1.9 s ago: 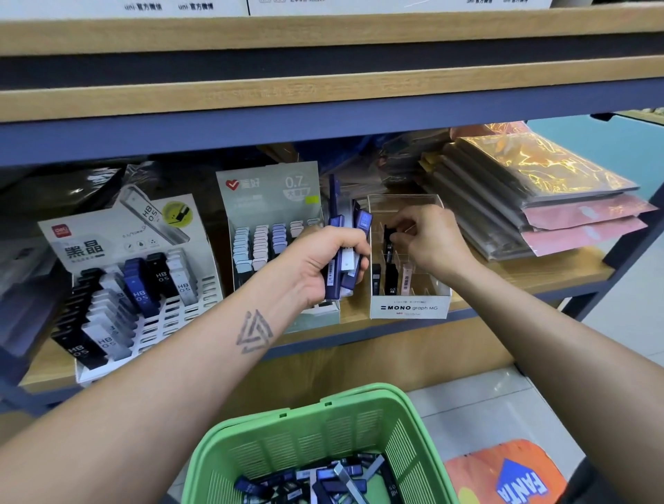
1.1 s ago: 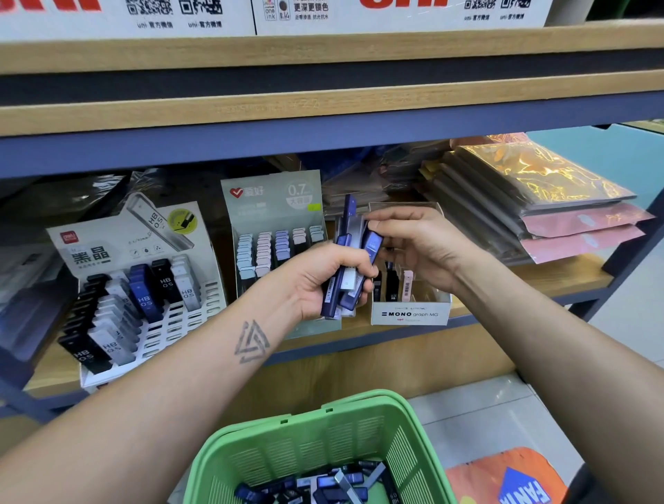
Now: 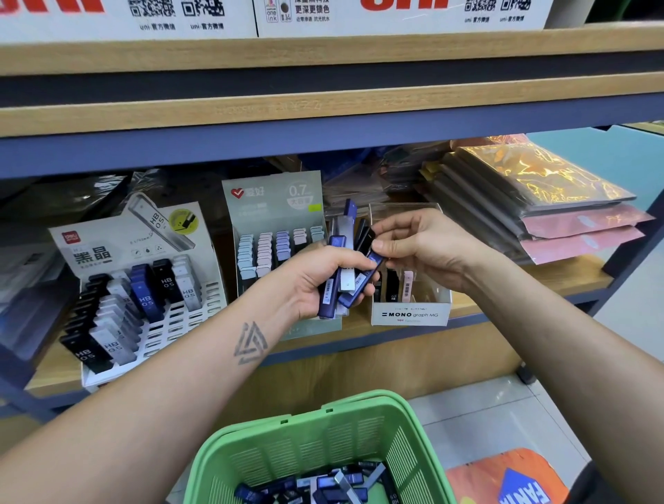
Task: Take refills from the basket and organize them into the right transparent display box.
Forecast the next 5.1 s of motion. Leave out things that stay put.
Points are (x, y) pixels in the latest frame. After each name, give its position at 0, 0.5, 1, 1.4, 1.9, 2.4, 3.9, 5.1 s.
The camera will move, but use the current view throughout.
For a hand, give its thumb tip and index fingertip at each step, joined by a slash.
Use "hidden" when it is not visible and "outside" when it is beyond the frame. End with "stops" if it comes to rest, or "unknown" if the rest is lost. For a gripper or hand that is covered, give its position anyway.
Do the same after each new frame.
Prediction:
bunch of refill cases: (340, 268) (333, 260) (245, 252) (97, 269) (17, 279) (23, 278) (18, 273) (38, 274)
blue refill case: (361, 277) (360, 268) (278, 254) (201, 254) (162, 283) (160, 313) (142, 298) (144, 310)
white refill case: hidden hidden hidden (129, 282) (53, 279) (61, 280) (56, 273) (76, 276)
left hand: (373, 270)/(377, 272) (367, 252)/(370, 260) (279, 241)/(287, 249) (133, 263)/(144, 268) (57, 262)/(63, 267) (62, 261)/(75, 265) (54, 254)/(70, 259) (74, 257)/(92, 262)
right hand: (376, 249)/(371, 235) (374, 236)/(366, 221) (287, 241)/(288, 232) (191, 235)/(188, 227) (153, 308)/(142, 282) (185, 323)/(158, 304) (141, 287)/(129, 274) (191, 275)/(178, 268)

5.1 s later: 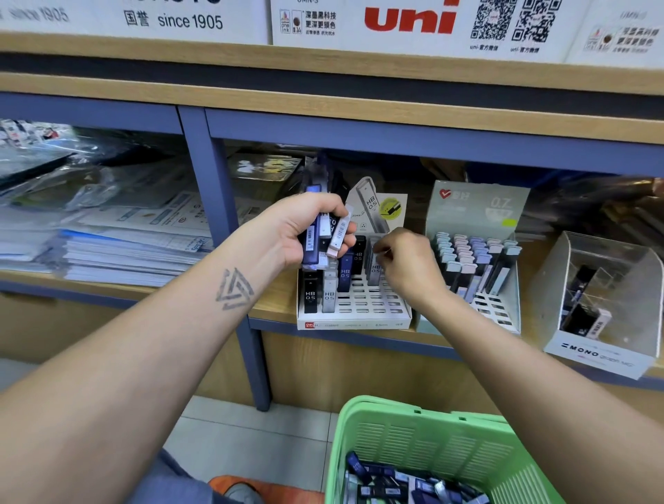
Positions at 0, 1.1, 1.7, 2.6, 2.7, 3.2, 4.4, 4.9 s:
bunch of refill cases: (316, 227) (324, 241) (437, 241) (559, 280) (557, 281) (554, 280) (559, 292) (556, 289)
white refill case: (339, 235) (369, 235) (506, 245) (635, 292) (633, 293) (656, 306) (655, 331) (655, 331)
pink refill case: hidden (342, 259) (467, 247) (593, 294) (588, 295) (587, 294) (596, 311) (595, 307)
left hand: (345, 220)/(351, 227) (355, 244)/(360, 251) (467, 234)/(473, 239) (590, 286)/(596, 288) (587, 287)/(593, 290) (587, 287)/(590, 287) (593, 305)/(602, 306) (594, 295)/(602, 295)
right hand: (389, 257)/(377, 248) (381, 232)/(376, 222) (500, 272)/(489, 232) (643, 288)/(632, 283) (643, 287)/(631, 282) (663, 297)/(659, 287) (615, 276)/(612, 268) (598, 292)/(591, 282)

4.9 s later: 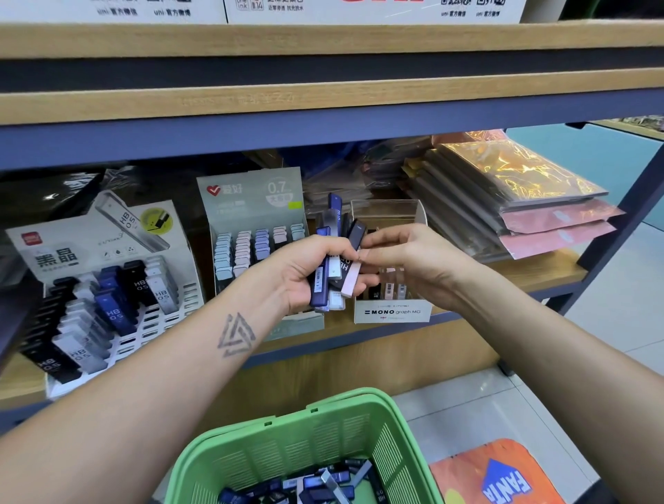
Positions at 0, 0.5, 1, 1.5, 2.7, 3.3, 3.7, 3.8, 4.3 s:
pink refill case: (352, 277) (375, 252) (377, 248) (376, 248) (390, 281) stops
black refill case: hidden hidden hidden hidden (362, 247) (376, 236) (389, 252) (382, 246) (381, 296)
dark gray refill case: hidden hidden hidden hidden hidden (367, 263) (346, 244) (348, 241) (376, 250)
left hand: (358, 263)/(368, 259) (355, 261)/(360, 266) (361, 261)/(367, 265) (357, 263)/(361, 264) (366, 280)/(369, 277) (357, 286)/(361, 275) (354, 271)/(356, 264) (355, 269)/(356, 262) (354, 262)/(345, 255)
right hand: (360, 259)/(360, 249) (378, 248)/(375, 237) (384, 241)/(383, 231) (394, 236)/(389, 225) (372, 243)/(372, 231) (391, 219)/(391, 219) (387, 251)/(382, 238) (386, 255)/(384, 245) (379, 265)/(378, 239)

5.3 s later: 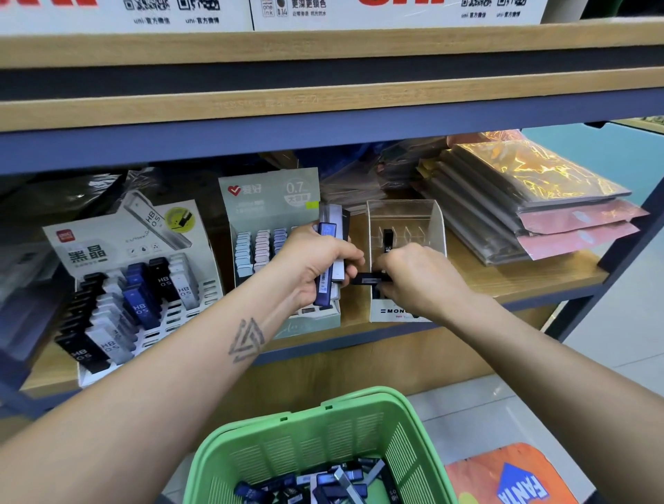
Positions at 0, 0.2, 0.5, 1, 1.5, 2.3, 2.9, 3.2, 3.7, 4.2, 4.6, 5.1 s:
black refill case: (400, 293) (400, 293) (400, 293) (400, 293) (400, 293) (400, 293) (400, 293) (400, 293) (400, 293) (400, 293) (398, 293) (392, 277)
dark gray refill case: (407, 255) (410, 256) (416, 257) (380, 259) (381, 249) (383, 249) (383, 268) (380, 276) (380, 273) (370, 269) (372, 269) (363, 260)
navy refill case: (369, 279) (371, 261) (396, 223) (368, 243) (355, 269) (349, 265) (352, 267) (353, 268) (364, 279) (359, 275) (360, 277) (352, 271)
left hand: (357, 262)/(348, 250) (351, 260)/(343, 250) (359, 260)/(342, 241) (371, 261)/(366, 249) (368, 251)/(357, 254) (358, 255)/(350, 248) (361, 255)/(353, 249) (362, 258)/(355, 251) (383, 269)/(363, 250) (375, 274)/(360, 251) (377, 273)/(361, 250) (369, 267)/(354, 242)
right hand: (377, 276)/(380, 275) (376, 259)/(376, 255) (393, 223)/(398, 222) (382, 242)/(378, 240) (400, 249)/(389, 239) (403, 241)/(395, 229) (386, 268)/(380, 261) (386, 265)/(386, 262) (380, 249)/(385, 245) (416, 279)/(407, 278) (411, 279)/(402, 278) (409, 278)/(403, 271)

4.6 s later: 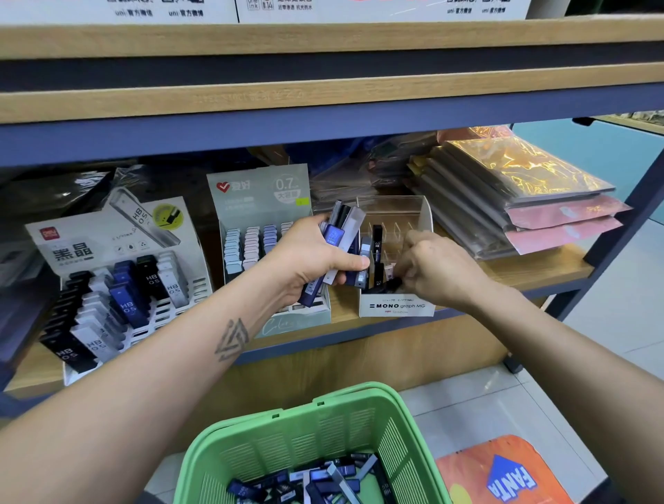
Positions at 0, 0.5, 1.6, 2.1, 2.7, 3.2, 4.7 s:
black refill case: (387, 286) (381, 270) (381, 255) (382, 271) (378, 278) stops
dark gray refill case: (363, 264) (355, 255) stops
right hand: (403, 274)/(395, 273) (401, 272)/(395, 266) (400, 253)/(403, 250) (394, 257)/(379, 249) (385, 266)/(377, 267) (398, 276)/(393, 272) (382, 281)/(382, 270)

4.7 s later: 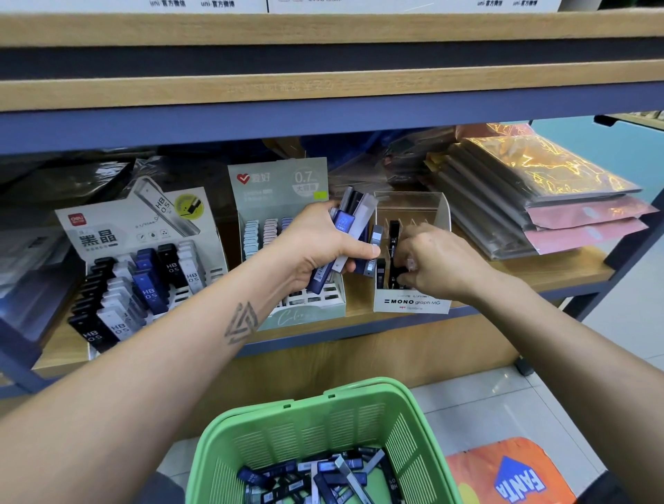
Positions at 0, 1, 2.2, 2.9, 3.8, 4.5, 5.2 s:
left hand: (377, 258)/(363, 233) (380, 264)/(365, 241) (363, 255)/(355, 247) (369, 258)/(361, 247) stops
right hand: (398, 277)/(399, 265) (383, 229)/(380, 223) (424, 235)/(420, 236) (421, 264)/(403, 258) (432, 264)/(418, 258) (416, 265)/(424, 272) (435, 259)/(422, 254)

